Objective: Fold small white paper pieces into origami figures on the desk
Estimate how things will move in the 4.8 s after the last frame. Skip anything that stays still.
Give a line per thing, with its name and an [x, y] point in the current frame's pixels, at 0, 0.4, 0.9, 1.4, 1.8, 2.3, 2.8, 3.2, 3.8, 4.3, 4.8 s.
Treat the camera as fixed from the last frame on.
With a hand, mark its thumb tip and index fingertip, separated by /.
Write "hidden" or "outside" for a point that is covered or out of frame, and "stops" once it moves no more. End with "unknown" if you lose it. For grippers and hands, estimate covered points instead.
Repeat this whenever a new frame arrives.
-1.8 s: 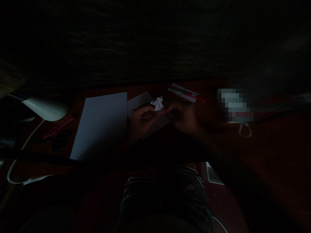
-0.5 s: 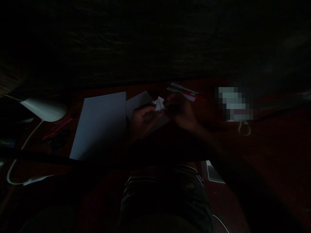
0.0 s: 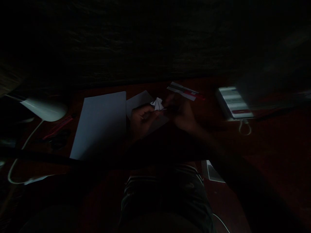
small white folded origami paper: [158, 105] [157, 105] [155, 107] [156, 108] [159, 105] [157, 107] [154, 105] [155, 107] [156, 108] [162, 116] [160, 115]
left hand: [162, 110]/[157, 118] [156, 105]/[155, 114] [159, 111]/[154, 111] [160, 111]/[158, 112] [164, 113]/[158, 116] [163, 113]/[154, 119] [160, 112]/[154, 116] [161, 114]/[154, 118] [158, 112]/[154, 117] [155, 115]/[160, 116] [159, 111]/[157, 109]
right hand: [156, 112]/[166, 103] [157, 111]/[165, 102] [159, 114]/[160, 114] [159, 113]/[166, 108] [160, 111]/[171, 101] [158, 112]/[168, 103] [156, 111]/[160, 111] [156, 113]/[159, 115] [158, 112]/[161, 114] [162, 107]/[164, 116] [159, 111]/[162, 114]

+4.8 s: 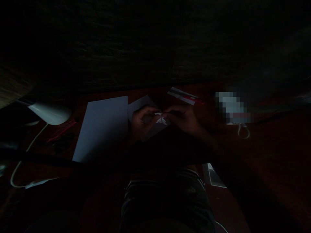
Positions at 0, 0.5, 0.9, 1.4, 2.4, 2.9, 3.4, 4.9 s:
left hand: [160, 115]/[158, 113] [162, 116]/[159, 117] [162, 117]/[159, 119] [161, 115]/[157, 119] [161, 113]/[158, 114] [162, 116]/[160, 115] [162, 117]/[156, 122] [161, 115]/[159, 118]

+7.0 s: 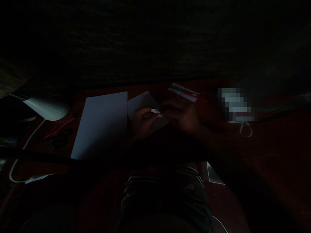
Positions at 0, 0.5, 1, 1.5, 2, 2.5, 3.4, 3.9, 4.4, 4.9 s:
right hand: [162, 113]/[159, 116] [161, 114]/[160, 108] [162, 114]/[161, 113] [160, 114]/[159, 115] [173, 105]/[174, 99] [201, 94]/[202, 98] [161, 116]/[160, 112] [164, 112]/[162, 111] [162, 112]/[162, 113] [161, 111]/[158, 111]

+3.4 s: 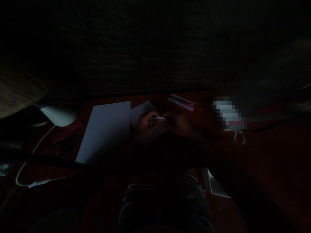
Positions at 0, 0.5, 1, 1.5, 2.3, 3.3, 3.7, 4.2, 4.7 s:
left hand: [163, 120]/[160, 119] [163, 120]/[161, 120] [163, 120]/[161, 123] [162, 119]/[160, 122] [163, 117]/[161, 118] [162, 121]/[156, 125] [163, 122]/[159, 125] [162, 121]/[157, 125] [162, 121]/[158, 120]
right hand: [162, 123]/[161, 120] [165, 120]/[163, 119] [163, 119]/[162, 121] [162, 119]/[160, 119] [162, 116]/[161, 116] [161, 119]/[162, 122] [161, 121]/[160, 123] [162, 123]/[159, 122] [163, 117]/[161, 118]

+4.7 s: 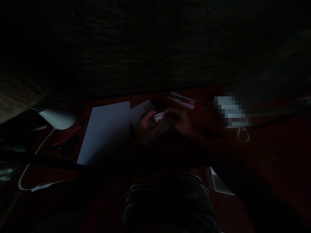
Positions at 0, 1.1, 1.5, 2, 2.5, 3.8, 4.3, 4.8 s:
small white folded origami paper: [159, 116] [158, 116] [158, 113] [158, 115] [159, 116] [157, 120] [158, 124] [161, 122]
left hand: [161, 120]/[158, 120] [153, 113]/[152, 110] [160, 116]/[153, 116] [160, 115]/[152, 118] [163, 116]/[158, 118] unknown

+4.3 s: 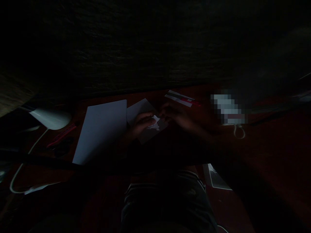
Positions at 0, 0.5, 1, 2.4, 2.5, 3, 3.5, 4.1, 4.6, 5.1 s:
small white folded origami paper: [155, 122] [158, 121] [176, 117] [162, 114] [162, 114] [163, 115] [159, 116] [160, 118] [161, 119] [157, 117]
right hand: [161, 113]/[161, 112] [159, 117]/[159, 118] [177, 112]/[175, 113] [161, 119]/[163, 113] [160, 119]/[162, 114] [157, 122]/[161, 114] [159, 114]/[160, 112] [160, 116]/[161, 115] [158, 118]/[162, 119] [158, 118]/[160, 118]

